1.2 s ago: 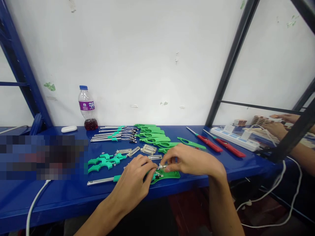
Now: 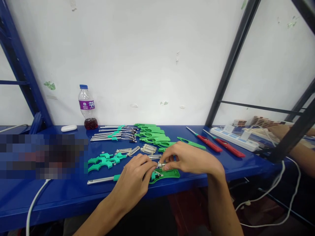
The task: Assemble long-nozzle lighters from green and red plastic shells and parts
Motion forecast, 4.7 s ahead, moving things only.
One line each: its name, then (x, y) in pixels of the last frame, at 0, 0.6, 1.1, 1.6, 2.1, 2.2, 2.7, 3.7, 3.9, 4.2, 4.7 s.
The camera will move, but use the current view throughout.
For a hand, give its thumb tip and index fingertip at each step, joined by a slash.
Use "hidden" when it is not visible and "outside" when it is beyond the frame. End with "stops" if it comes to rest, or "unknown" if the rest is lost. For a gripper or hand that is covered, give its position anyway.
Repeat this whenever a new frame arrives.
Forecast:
small clear fuel tank: (162, 165) (162, 164) (163, 164) (162, 165) (162, 163) (162, 161) (160, 160) (172, 172) (168, 171) stops
left hand: (154, 165)/(159, 169) (153, 164)/(155, 168) (152, 163)/(155, 168) (152, 164)/(155, 169) (151, 163)/(156, 168) (151, 163)/(156, 166) (151, 165)/(155, 161) (144, 171)/(154, 177) (141, 172)/(153, 176) stops
right hand: (161, 171)/(160, 168) (163, 169)/(163, 167) (163, 170)/(163, 169) (161, 170)/(163, 170) (160, 169)/(161, 168) (160, 168)/(161, 166) (160, 166)/(161, 165) (166, 177)/(166, 173) (167, 169)/(163, 170) (168, 168)/(163, 171) (167, 174)/(165, 171)

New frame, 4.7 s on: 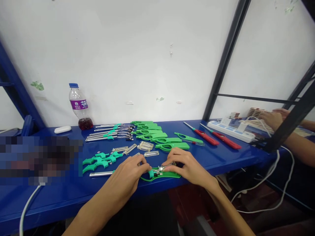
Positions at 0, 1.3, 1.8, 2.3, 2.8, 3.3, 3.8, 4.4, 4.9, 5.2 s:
green lighter body with long metal nozzle: (151, 174) (151, 174) (152, 174) (153, 174) (154, 173) (150, 169) (146, 170) stops
green plastic shell half: (190, 138) (190, 138) (190, 138) (190, 138) (190, 138) (184, 135) (183, 133) (180, 123) (158, 150) (139, 173)
left hand: (136, 170)/(149, 174) (140, 168)/(150, 173) (152, 178)/(155, 173) (149, 179)/(158, 175) (150, 176)/(158, 173) (148, 172)/(156, 163) (129, 155)/(132, 154) (127, 154)/(132, 151) (134, 166)/(138, 152) (135, 169)/(139, 166)
right hand: (163, 170)/(162, 167) (164, 172)/(161, 167) (165, 169)/(160, 167) (166, 169)/(161, 168) (184, 139)/(180, 139) (186, 139)/(185, 135) (186, 139)/(184, 134) (190, 133)/(184, 125) unknown

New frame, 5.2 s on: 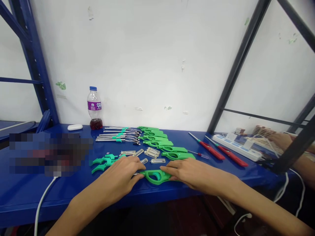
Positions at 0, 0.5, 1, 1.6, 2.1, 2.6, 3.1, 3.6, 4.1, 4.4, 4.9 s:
green lighter body with long metal nozzle: (154, 176) (153, 177) (154, 176) (154, 178) (160, 173) (160, 173) (160, 177) (160, 178) (147, 166) (143, 161) (128, 150)
green plastic shell half: (163, 175) (163, 176) (163, 176) (165, 177) (173, 174) (173, 174) (172, 179) (173, 181) (161, 163) (155, 157) hidden
left hand: (143, 174)/(147, 172) (143, 172)/(147, 174) (136, 174)/(142, 179) (129, 176)/(127, 181) (149, 169)/(150, 169) (150, 169)/(153, 170) (148, 172)/(150, 176) (147, 172)/(152, 176) (134, 163)/(140, 159) (134, 163)/(141, 153) (126, 152)/(128, 147)
right hand: (170, 178)/(160, 173) (169, 179)/(159, 171) (170, 179)/(158, 171) (172, 180)/(162, 171) (178, 177)/(167, 167) (176, 175)/(166, 165) (176, 182)/(169, 169) (174, 185)/(167, 171) (170, 174)/(165, 160) (162, 163)/(158, 154) (164, 140)/(160, 142)

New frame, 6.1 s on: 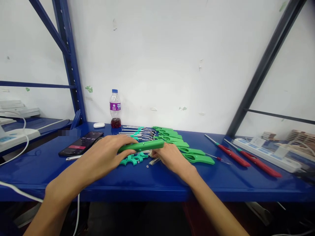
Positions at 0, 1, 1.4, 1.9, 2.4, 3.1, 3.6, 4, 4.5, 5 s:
green lighter body with long metal nozzle: (136, 147) (153, 172) (154, 175) (154, 174) (155, 175) (154, 175) (154, 174) (152, 175) stops
small screwdriver with clear and red handle: (220, 159) (220, 159) (220, 159) (220, 159) (220, 159) (221, 158) (222, 158) (220, 156) (225, 139) (193, 152)
left hand: (137, 149)/(138, 145) (146, 176)/(152, 172) (147, 177)/(155, 169) (147, 175)/(155, 169) (146, 175)/(155, 169) (146, 174)/(155, 169) (148, 175)/(156, 166) (170, 180)/(176, 173) (169, 179)/(177, 177) (169, 178)/(177, 177)
right hand: (156, 152)/(154, 155) (181, 167)/(182, 173) (179, 170)/(179, 175) (182, 173)/(180, 179) (178, 173)/(180, 178) (194, 160)/(195, 158) (221, 162)/(222, 158) (218, 157)/(221, 157) (230, 138)/(230, 138) (195, 150)/(186, 139)

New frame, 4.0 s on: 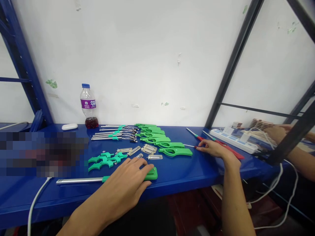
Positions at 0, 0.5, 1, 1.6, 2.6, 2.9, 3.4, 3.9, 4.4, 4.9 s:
green lighter body with long metal nozzle: (129, 176) (128, 176) (128, 176) (128, 177) (128, 176) (128, 176) (128, 176) (128, 176) (118, 176) (118, 176)
small screwdriver with clear and red handle: (198, 147) (200, 132) (169, 147) (164, 149) (164, 147) (162, 146) (155, 148) (161, 148) (161, 149) (165, 152)
left hand: (148, 178)/(155, 171) (147, 178)/(156, 174) (147, 177)/(156, 174) (148, 177)/(156, 177) (149, 177)/(157, 174) (148, 177)/(157, 173) (147, 177)/(156, 174) (150, 177)/(156, 177) (155, 164)/(156, 168) (156, 165)/(158, 171)
right hand: (196, 148)/(199, 148) (203, 130)/(203, 130) (170, 146)/(161, 136) (165, 146)/(154, 133) (164, 144)/(154, 131) (161, 142)/(151, 130) (151, 143)/(145, 140) (151, 149)/(150, 145) (161, 137)/(155, 143) (163, 138)/(161, 142)

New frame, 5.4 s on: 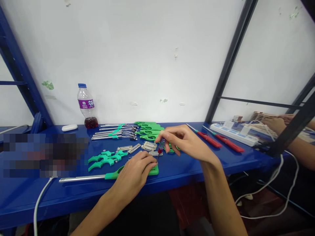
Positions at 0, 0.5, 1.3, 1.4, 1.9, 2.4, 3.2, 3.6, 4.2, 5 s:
right hand: (160, 134)/(157, 143) (154, 141)/(156, 144) (156, 140)/(167, 141) (155, 140)/(169, 140) (155, 142)/(169, 143) (157, 139)/(166, 144) (158, 138)/(158, 143) (157, 137)/(164, 141) (162, 139)/(158, 141) (153, 143)/(162, 142)

